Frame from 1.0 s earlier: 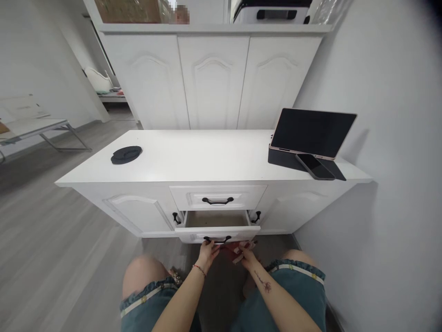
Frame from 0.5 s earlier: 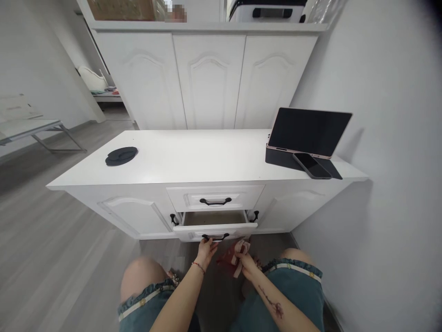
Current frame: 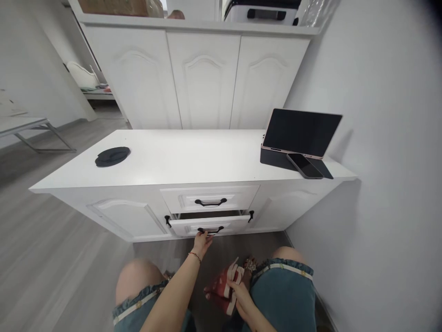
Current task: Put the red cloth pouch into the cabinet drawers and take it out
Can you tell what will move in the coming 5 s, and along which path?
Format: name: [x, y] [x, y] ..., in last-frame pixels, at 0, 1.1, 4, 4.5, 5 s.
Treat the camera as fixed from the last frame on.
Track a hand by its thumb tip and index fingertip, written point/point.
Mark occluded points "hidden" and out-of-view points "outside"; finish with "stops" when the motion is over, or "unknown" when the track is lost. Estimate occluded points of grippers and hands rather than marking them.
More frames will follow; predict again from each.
red and cream cloth: [224, 287] [225, 287] [244, 277] [259, 267] hidden
white drawer with black handle: [211, 199] [211, 199] [210, 207] [212, 218] [213, 232]
left hand: [208, 231]/[205, 232] [207, 221]/[205, 221] [207, 211]/[206, 213] [209, 223]/[206, 227] [209, 236]/[207, 241]
right hand: [226, 279]/[225, 273] [227, 279]/[228, 271] [250, 269]/[241, 274] [268, 259]/[253, 264] unknown

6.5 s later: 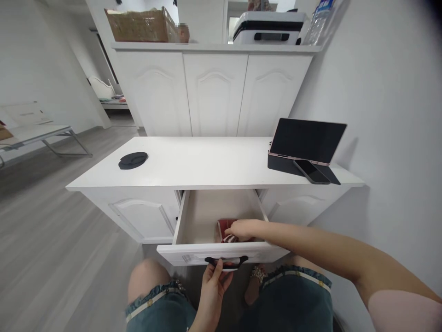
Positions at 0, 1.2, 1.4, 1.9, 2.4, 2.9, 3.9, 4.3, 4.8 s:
red and cream cloth: [228, 231] [201, 216] [203, 208] [215, 202] [234, 202] [237, 224] [207, 235] [204, 233] [174, 249]
left hand: [222, 259]/[221, 262] [222, 265]/[222, 270] [222, 265]/[222, 270] [223, 265]/[221, 271] [222, 265]/[221, 272] [222, 266]/[222, 270] [222, 266]/[222, 269] [223, 269]/[222, 272] [223, 263]/[222, 263]
right hand: [240, 242]/[228, 240] [209, 218]/[200, 221] [210, 212]/[200, 212] [220, 208]/[213, 205] [236, 212]/[230, 207] [244, 237]/[231, 228] [210, 256]/[199, 245] [208, 235]/[197, 232] [196, 241]/[179, 248]

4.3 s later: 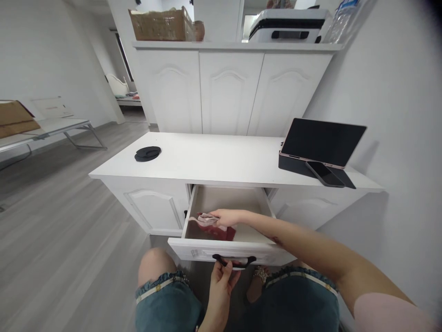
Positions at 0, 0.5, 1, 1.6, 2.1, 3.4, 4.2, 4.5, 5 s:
red and cream cloth: [213, 226] [186, 236] [215, 226] [255, 219] [276, 219] [208, 218] [210, 226] [229, 227] [262, 229]
white drawer with black handle: [234, 254] [233, 250] [235, 237] [230, 229] [231, 221] [232, 217] stops
left hand: [231, 260]/[229, 264] [230, 255]/[230, 255] [230, 245]/[225, 239] [229, 234]/[227, 236] [229, 226]/[227, 228] [214, 229]/[223, 226] [200, 244]/[199, 244] [214, 234]/[211, 234] [229, 220]/[226, 225]
right hand: [217, 227]/[205, 225] [207, 231]/[190, 236] [224, 237]/[217, 234] [264, 238]/[254, 231] [279, 239]/[266, 227] [202, 236]/[194, 229] [207, 238]/[202, 229] unknown

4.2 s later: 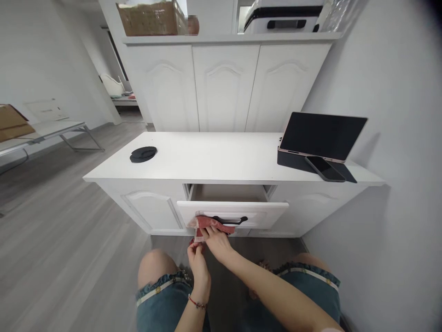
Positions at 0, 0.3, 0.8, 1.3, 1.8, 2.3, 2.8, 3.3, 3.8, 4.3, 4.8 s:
red and cream cloth: [209, 226] [228, 226] [262, 227] [267, 218] [275, 222] [259, 228] hidden hidden [243, 286] [241, 281] [254, 282]
white drawer with black handle: [230, 216] [230, 216] [229, 215] [229, 215] [229, 212] [229, 204] [228, 197] stops
white drawer with black handle: [234, 232] [234, 232] [234, 232] [234, 232] [234, 232] [234, 232] [234, 232] [234, 232] [234, 232] [228, 214] [229, 226]
left hand: [200, 245]/[198, 245] [213, 234]/[210, 234] [228, 219]/[224, 225] [228, 219]/[224, 227] [227, 216]/[224, 224] [227, 208]/[223, 215] [227, 198]/[223, 205] [226, 197]/[224, 202] [222, 223]/[221, 224] [220, 217]/[220, 217] [221, 230]/[218, 232]

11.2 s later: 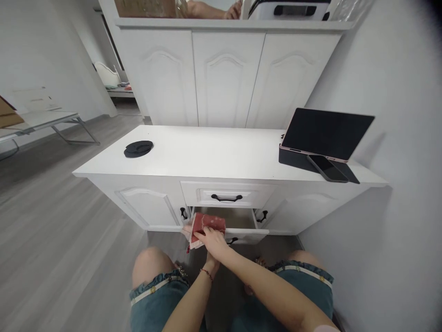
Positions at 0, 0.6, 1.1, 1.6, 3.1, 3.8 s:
red and cream cloth: [205, 228] [235, 225] [250, 224] [257, 233] [204, 240] [199, 233]
left hand: [217, 230]/[221, 232] [221, 235]/[221, 237] [221, 231]/[220, 236] [220, 229]/[220, 234] [212, 242]/[209, 242] [213, 268]/[211, 266]
right hand: [203, 239]/[196, 234] [238, 238]/[227, 230] [253, 238]/[243, 229] [256, 241]/[250, 231] [209, 236]/[209, 236] [207, 229]/[207, 225]

